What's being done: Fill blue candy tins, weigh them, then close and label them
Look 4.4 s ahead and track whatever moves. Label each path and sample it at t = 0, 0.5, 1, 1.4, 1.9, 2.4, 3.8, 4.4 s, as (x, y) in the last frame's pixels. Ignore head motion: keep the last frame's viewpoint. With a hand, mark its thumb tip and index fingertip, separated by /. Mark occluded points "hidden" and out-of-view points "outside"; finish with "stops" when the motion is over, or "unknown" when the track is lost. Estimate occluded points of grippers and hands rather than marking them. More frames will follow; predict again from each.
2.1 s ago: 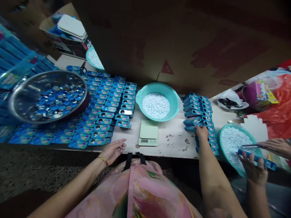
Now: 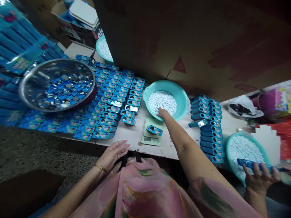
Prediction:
handful of white candies: hidden (159, 112) (143, 131) (131, 148) (130, 149) (131, 150) (148, 127) (139, 135)
left hand: (125, 147)/(126, 142) (134, 130)/(140, 131) (134, 144)/(136, 144) (133, 143)/(136, 143) (133, 144)/(136, 144) (134, 146)/(137, 145) (152, 129)/(152, 125) (136, 137)/(137, 134)
right hand: (157, 116)/(158, 111) (157, 113)/(155, 112) (129, 152)/(127, 153) (154, 134)/(153, 133) (154, 135)/(150, 132) (139, 151)/(136, 145) (156, 130)/(154, 128) (157, 129)/(153, 125)

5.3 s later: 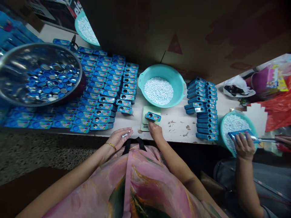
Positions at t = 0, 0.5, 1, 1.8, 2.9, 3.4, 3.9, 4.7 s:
handful of white candies: (125, 135) (132, 141) (133, 141) (138, 124) (143, 122) hidden hidden hidden
left hand: (129, 131)/(130, 129) (136, 137)/(138, 132) (135, 140)/(139, 133) (140, 123)/(144, 117) (143, 121)/(145, 118) (147, 118)/(148, 113) (145, 114)/(146, 111) (114, 131)/(115, 129)
right hand: (149, 125)/(149, 124) (134, 139)/(133, 135) (136, 142)/(132, 139) (152, 116)/(149, 114) (149, 120)/(147, 119) (159, 118)/(156, 115) (169, 126)/(165, 124) (167, 107)/(164, 103)

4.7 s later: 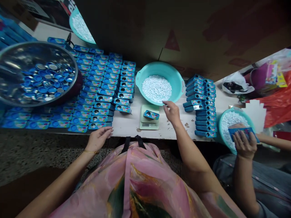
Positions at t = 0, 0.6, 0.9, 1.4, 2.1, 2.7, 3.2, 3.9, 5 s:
handful of white candies: hidden hidden (155, 92) (144, 109) (129, 132) (127, 133) (125, 133) (132, 133) (128, 135)
left hand: (112, 130)/(113, 128) (115, 130)/(116, 127) (127, 111)/(134, 112) (135, 126)/(136, 126) (131, 127)/(133, 127) (128, 129)/(130, 128) (126, 130)/(129, 128) (132, 126)/(136, 127) (130, 128)/(134, 128)
right hand: (165, 105)/(162, 101) (151, 95)/(152, 94) (152, 94)/(150, 93) (136, 132)/(130, 131) (151, 115)/(147, 113) (161, 120)/(160, 118) (157, 120)/(154, 118) (136, 133)/(133, 129) (172, 115)/(169, 112)

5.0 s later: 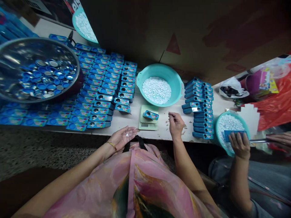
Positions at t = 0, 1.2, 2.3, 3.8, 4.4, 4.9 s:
handful of white candies: (127, 134) (117, 126) (122, 130) hidden hidden hidden
left hand: (129, 128)/(134, 128) (117, 126)/(120, 123) (124, 128)/(126, 125) (147, 118)/(149, 112) (132, 120)/(132, 116) (138, 113)/(142, 114)
right hand: (172, 116)/(169, 113) (196, 104)/(196, 104) (149, 119)/(150, 110) (166, 101)/(165, 97) (154, 91)/(153, 91) (137, 121)/(133, 120)

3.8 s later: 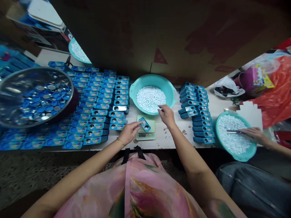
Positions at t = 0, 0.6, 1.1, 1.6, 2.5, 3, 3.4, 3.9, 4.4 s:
handful of white candies: hidden hidden hidden hidden (128, 145) (127, 147) (124, 153) (126, 152) (127, 149)
left hand: (141, 130)/(143, 123) (126, 133)/(127, 130) (131, 125)/(135, 126) (129, 145)/(130, 145) (131, 140)/(133, 138) (130, 142)/(132, 141) (129, 146)/(132, 146) (131, 145)/(132, 146) (130, 144)/(134, 143)
right hand: (159, 110)/(158, 106) (149, 100)/(148, 101) (131, 134)/(128, 133) (124, 156)/(122, 154) (147, 129)/(144, 127) (143, 139)/(139, 137) (129, 157)/(128, 154) (128, 155)/(127, 153) (149, 130)/(145, 129)

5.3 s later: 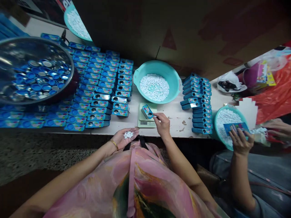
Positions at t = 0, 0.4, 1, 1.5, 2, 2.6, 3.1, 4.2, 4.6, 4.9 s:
blue candy tin: (147, 111) (147, 111) (147, 112) (126, 124) (118, 119) stops
blue candy tin: (191, 106) (191, 106) (191, 106) (191, 106) (188, 105) (163, 115) (149, 113) stops
handful of white candies: (128, 134) (127, 134) (115, 136) (109, 140) (110, 136) (118, 136) (122, 136) (128, 131) (125, 136) (122, 137)
left hand: (131, 130)/(135, 129) (130, 129)/(133, 128) (117, 131)/(119, 129) (111, 135)/(113, 132) (112, 131)/(115, 128) (122, 131)/(123, 128) (124, 130)/(127, 128) (130, 125)/(135, 124) (128, 128)/(131, 128) (126, 130)/(129, 129)
right hand: (155, 117)/(153, 114) (163, 120)/(161, 116) (156, 112)/(147, 108) (128, 124)/(127, 120) (190, 101)/(192, 101) (166, 119)/(164, 115) (128, 136)/(126, 131) (148, 113)/(145, 112) (129, 138)/(126, 133) (126, 139)/(125, 135)

